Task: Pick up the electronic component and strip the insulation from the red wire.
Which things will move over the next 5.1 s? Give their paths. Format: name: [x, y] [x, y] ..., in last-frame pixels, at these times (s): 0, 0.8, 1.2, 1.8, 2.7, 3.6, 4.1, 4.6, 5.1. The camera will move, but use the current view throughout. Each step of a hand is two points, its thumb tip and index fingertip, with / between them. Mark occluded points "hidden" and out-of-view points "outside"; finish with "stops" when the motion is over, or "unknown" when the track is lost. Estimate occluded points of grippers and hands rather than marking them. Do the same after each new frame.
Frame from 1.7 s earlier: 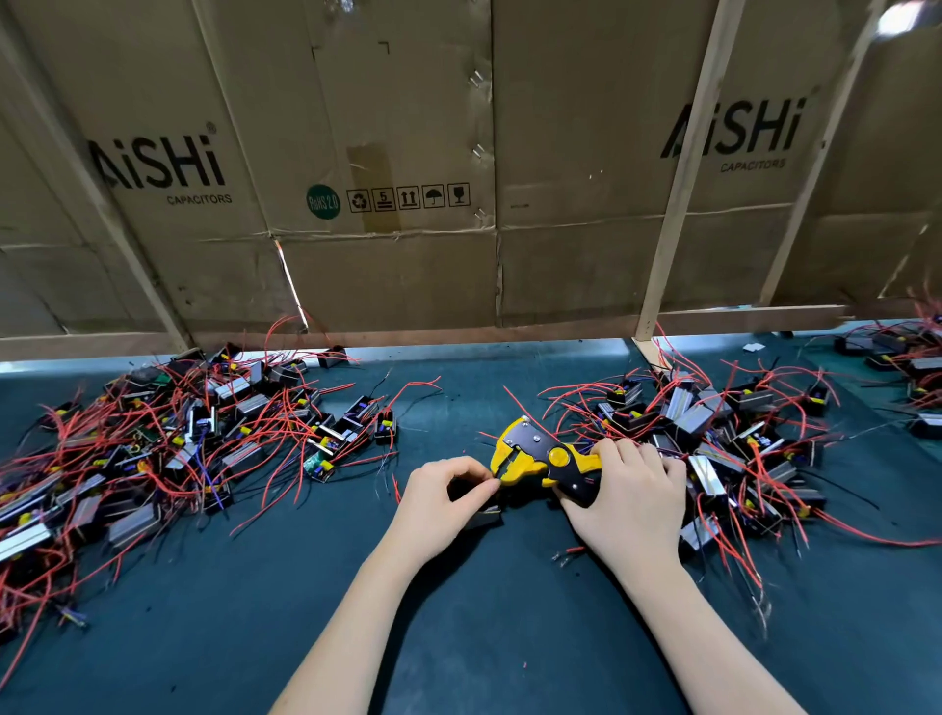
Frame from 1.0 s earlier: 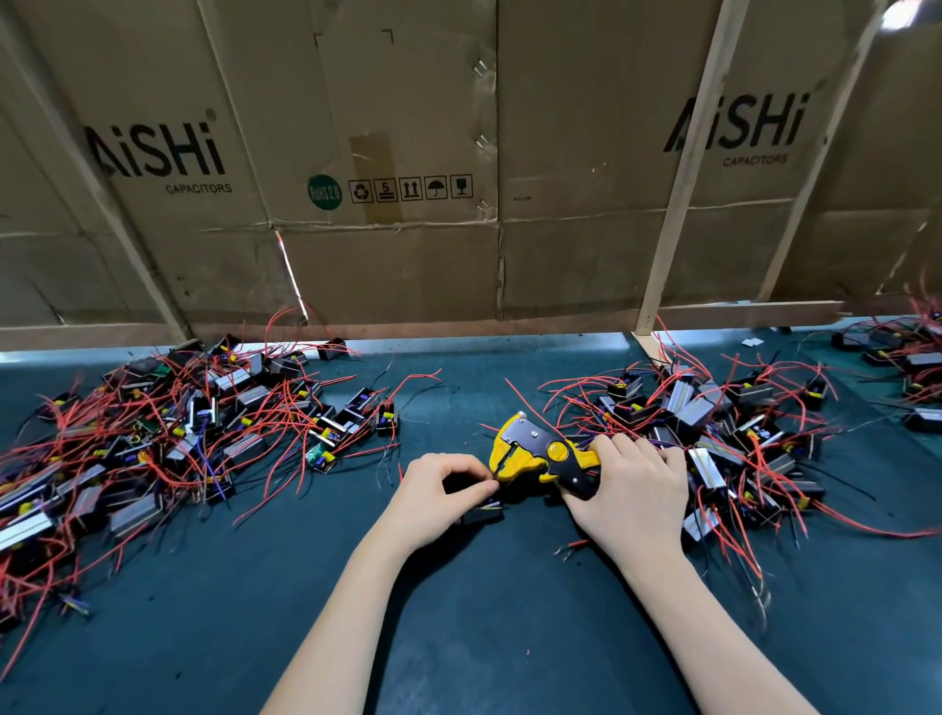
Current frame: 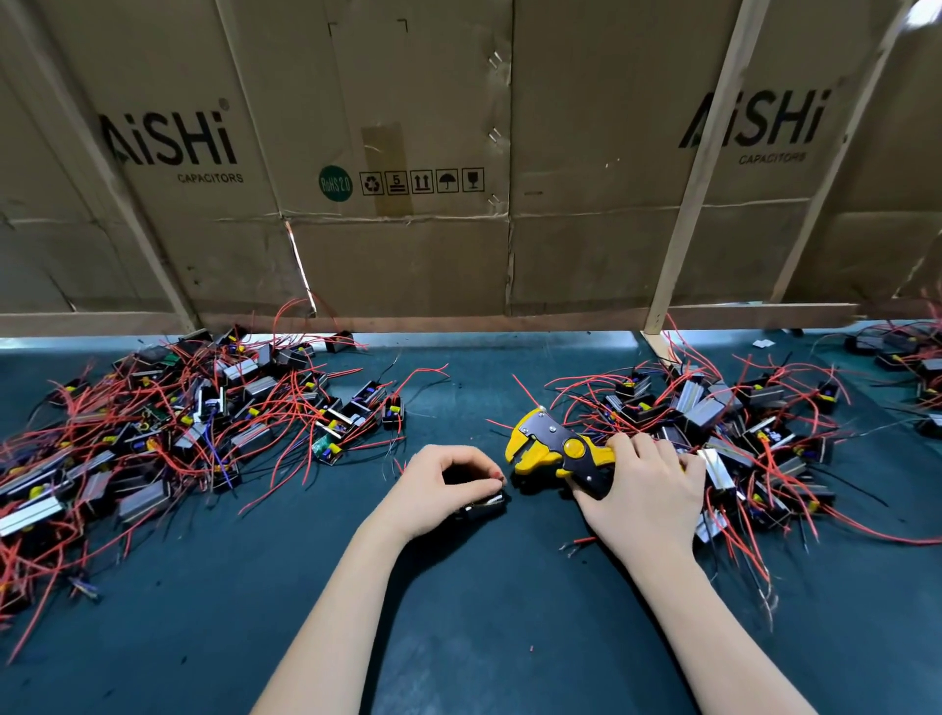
yellow and black wire stripper: [561, 451] [550, 454] [549, 453] [555, 453] [585, 422] [596, 414] [592, 415] [600, 420] [589, 417]
black component with red wires: [483, 504] [486, 498] [486, 499] [525, 402] hidden hidden hidden hidden hidden
black component with red wires: hidden hidden hidden hidden hidden [247, 397] [438, 446] [477, 454] [478, 463]
left hand: [498, 487]/[499, 488] [500, 481]/[494, 481] [500, 481]/[492, 483] [528, 380]/[527, 382] [225, 390]/[237, 377] [254, 417]/[253, 401] [418, 459]/[430, 453] [475, 477]/[493, 462] [462, 464]/[475, 434]
right hand: [577, 477]/[621, 469] [575, 486]/[611, 478] [577, 498]/[608, 493] [571, 489]/[615, 470] [540, 466]/[547, 463] [564, 448]/[556, 444] [559, 455]/[555, 462] [576, 436]/[611, 447] [582, 443]/[626, 442]

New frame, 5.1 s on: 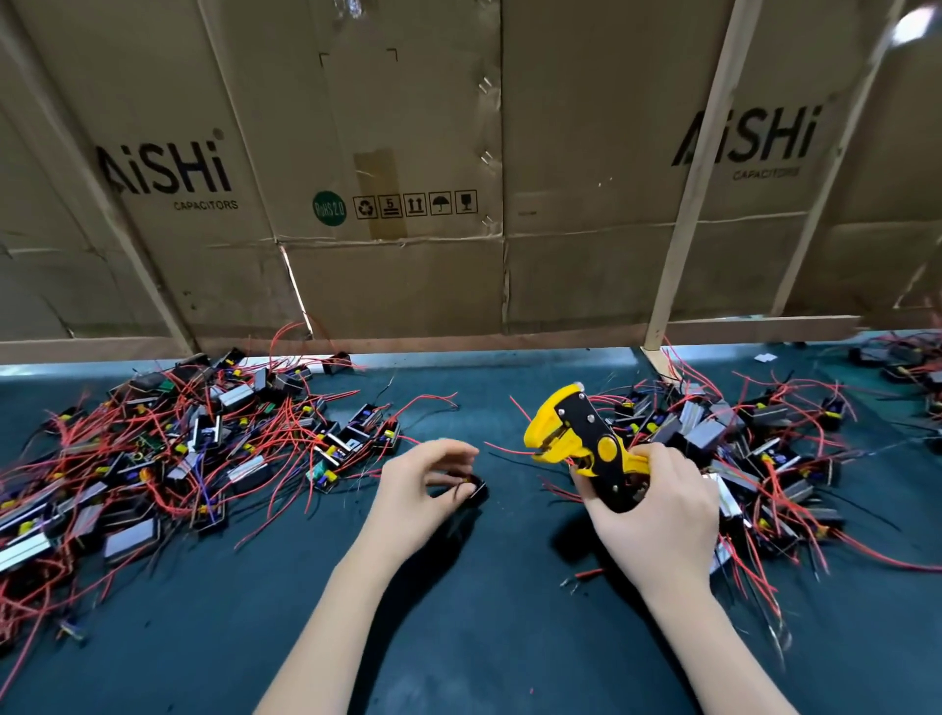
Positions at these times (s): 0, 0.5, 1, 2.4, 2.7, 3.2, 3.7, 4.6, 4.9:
yellow and black wire stripper: [587, 442] [576, 448] [564, 461] [553, 472] [567, 456] [540, 480] [530, 479] [551, 467] [555, 466]
black component with red wires: [474, 491] [478, 503] [457, 501] [462, 512] [426, 485] [588, 362] stops
black component with red wires: hidden hidden hidden hidden hidden hidden [287, 383] [434, 509] [423, 511]
left hand: [459, 492]/[471, 460] [477, 499]/[488, 488] [486, 491]/[474, 515] [485, 510]/[470, 531] [454, 474]/[450, 484] [540, 391]/[545, 356] [299, 400]/[288, 372] [439, 464]/[411, 500] [416, 497]/[440, 483]
right hand: [580, 469]/[626, 467] [578, 478]/[626, 470] [580, 504]/[634, 482] [562, 513]/[613, 508] [578, 483]/[626, 464] [551, 507]/[593, 476] [545, 501]/[582, 477] [559, 496]/[602, 476] [564, 494]/[608, 476]

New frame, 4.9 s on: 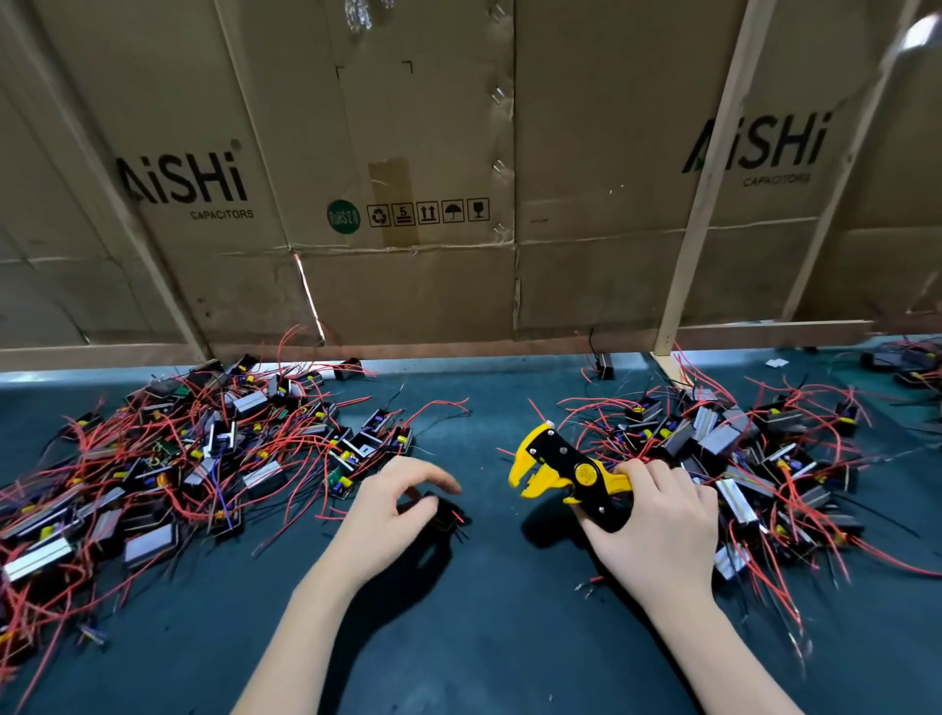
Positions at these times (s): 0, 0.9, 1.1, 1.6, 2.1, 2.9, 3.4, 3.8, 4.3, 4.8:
yellow and black wire stripper: [570, 472] [562, 475] [556, 478] [554, 480] [556, 478] [558, 479] [554, 482] [554, 480] [561, 480] [592, 504]
black component with red wires: [439, 516] [465, 509] [471, 508] [469, 508] [464, 512] [470, 508] [469, 509] [469, 510] [444, 485] [627, 384]
left hand: [432, 502]/[455, 488] [489, 502]/[492, 505] [494, 502]/[496, 500] [494, 504]/[487, 499] [499, 521]/[498, 508] [491, 504]/[490, 506] [489, 505]/[490, 507] [492, 504]/[491, 506] [458, 468]/[455, 470] [625, 425]/[625, 356]
right hand: [579, 500]/[623, 482] [587, 515]/[629, 492] [581, 514]/[622, 492] [577, 519]/[615, 513] [579, 510]/[620, 499] [581, 514]/[619, 500] [576, 519]/[613, 516] [576, 531]/[614, 530] [580, 517]/[616, 494] [572, 518]/[611, 494]

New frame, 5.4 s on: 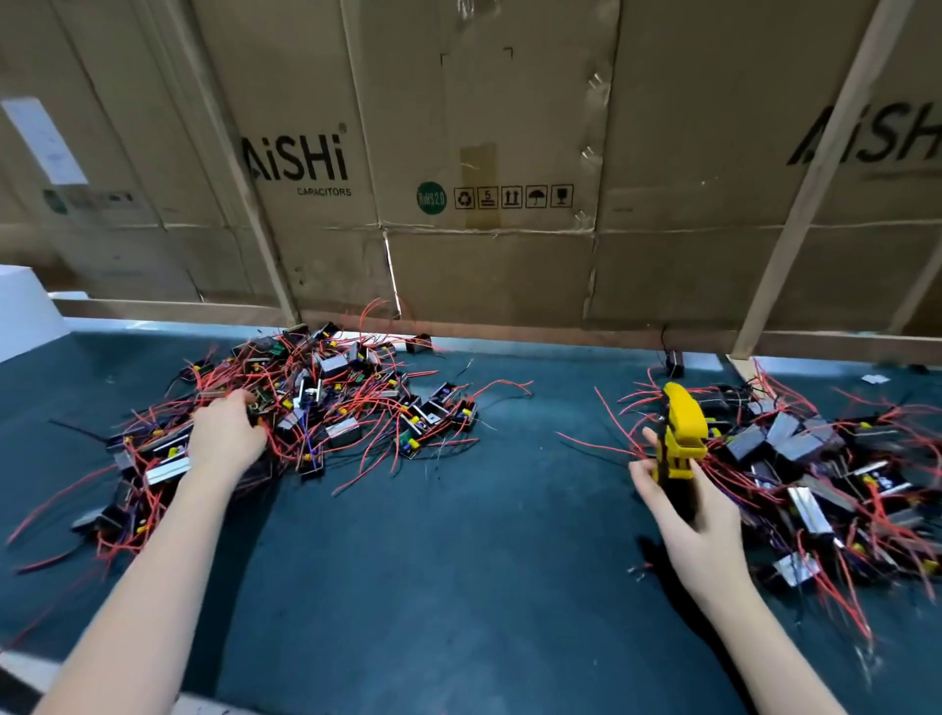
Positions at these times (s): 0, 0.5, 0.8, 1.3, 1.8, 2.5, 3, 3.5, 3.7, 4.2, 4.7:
yellow and black wire stripper: [680, 445] [649, 456] [675, 451] [652, 462] [662, 456] [663, 452] [661, 454] [661, 453] [656, 456] [654, 460] [648, 460]
black component with red wires: [252, 413] [277, 338] [521, 509] hidden hidden [497, 552] [504, 570] [559, 564] [542, 535] [441, 430] [441, 430]
left hand: [249, 432]/[250, 408] [286, 343]/[277, 333] [536, 491]/[532, 488] [427, 394]/[419, 367] [461, 448]/[446, 432] [468, 429]/[490, 434] [495, 560]/[496, 540] [542, 579]/[556, 549] [513, 537]/[510, 523] [405, 380]/[395, 412] [324, 420]/[299, 409]
right hand: [637, 475]/[634, 471] [626, 478]/[634, 492] [646, 472]/[652, 484] [634, 490]/[661, 459] [641, 481]/[670, 462] [643, 479]/[672, 461] [640, 480]/[671, 464] [642, 484]/[671, 463] [641, 487]/[670, 466] [638, 489]/[665, 467] [632, 496]/[661, 468]

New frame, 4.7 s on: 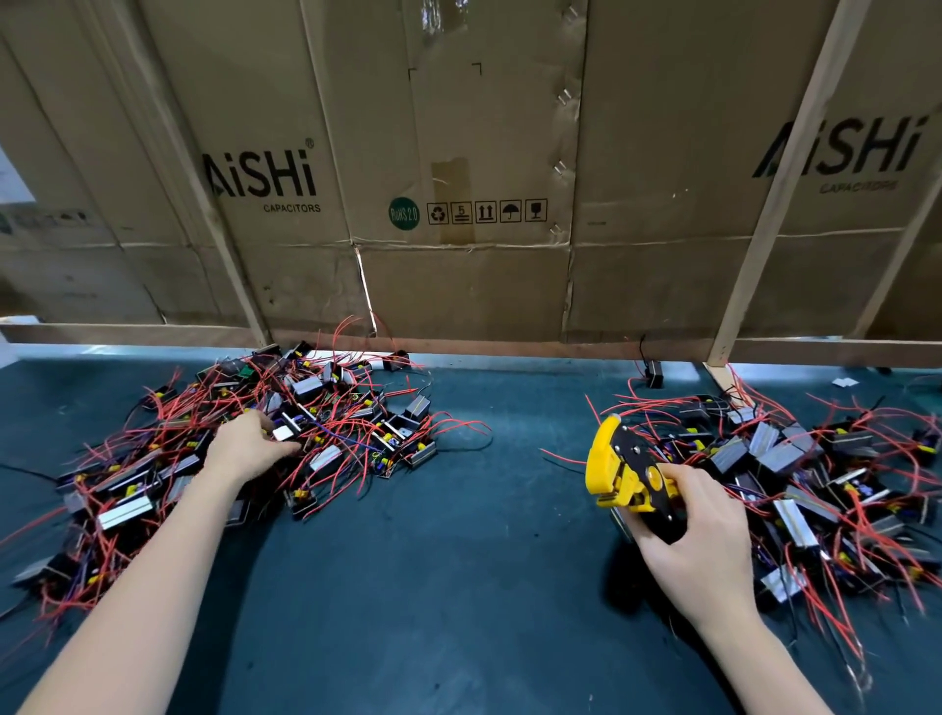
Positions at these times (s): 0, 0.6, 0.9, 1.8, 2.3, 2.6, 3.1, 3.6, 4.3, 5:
small circuit board with red and black wires: hidden [302, 355] [500, 435] [458, 489] [426, 487] stops
black and silver component with red wires: [283, 433] [283, 433] [283, 433] [283, 433] [291, 432] [296, 430] [295, 427] [312, 334] [533, 508] [511, 523]
left hand: [296, 446]/[269, 436] [302, 362]/[301, 361] [477, 439]/[476, 439] [463, 485]/[444, 471] [278, 434]/[270, 435] [299, 438]/[286, 445] [317, 431]/[302, 455] [308, 332]/[301, 328] [527, 484]/[510, 495] [550, 509]/[550, 520]
right hand: [618, 514]/[646, 485] [615, 510]/[643, 483] [620, 507]/[649, 479] [617, 510]/[647, 485] [619, 513]/[651, 489] [619, 513]/[649, 488] [615, 512]/[643, 488] [617, 512]/[647, 487] [637, 500]/[665, 467] [664, 523]/[697, 477]

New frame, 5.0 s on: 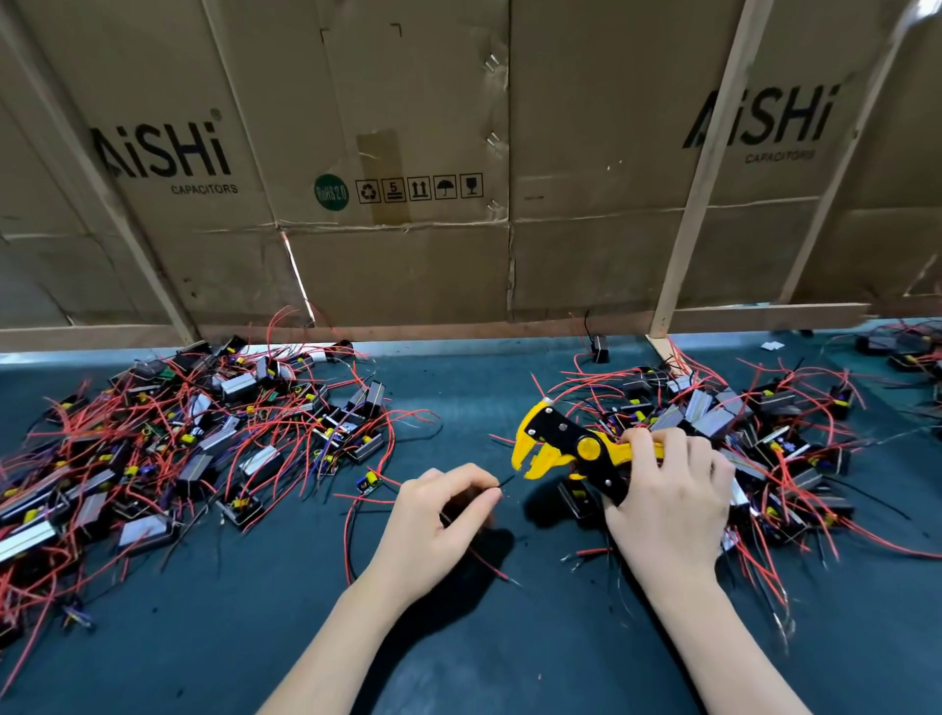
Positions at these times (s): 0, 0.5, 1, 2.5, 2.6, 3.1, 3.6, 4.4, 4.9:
black and silver component with red wires: [456, 512] [459, 515] [460, 516] [453, 506] [453, 506] [454, 509] [455, 511] [467, 545] [456, 502]
left hand: [496, 493]/[496, 504] [495, 497]/[494, 513] [496, 498]/[494, 514] [492, 487]/[496, 494] [493, 490]/[497, 497] [492, 489]/[494, 498] [495, 493]/[496, 501] [491, 570]/[495, 564] [490, 488]/[489, 496]
right hand: [610, 495]/[639, 448] [595, 498]/[632, 459] [601, 501]/[636, 468] [599, 489]/[640, 460] [598, 490]/[641, 459] [586, 489]/[628, 466] [582, 493]/[623, 492] [592, 488]/[637, 466] [597, 487]/[633, 459]

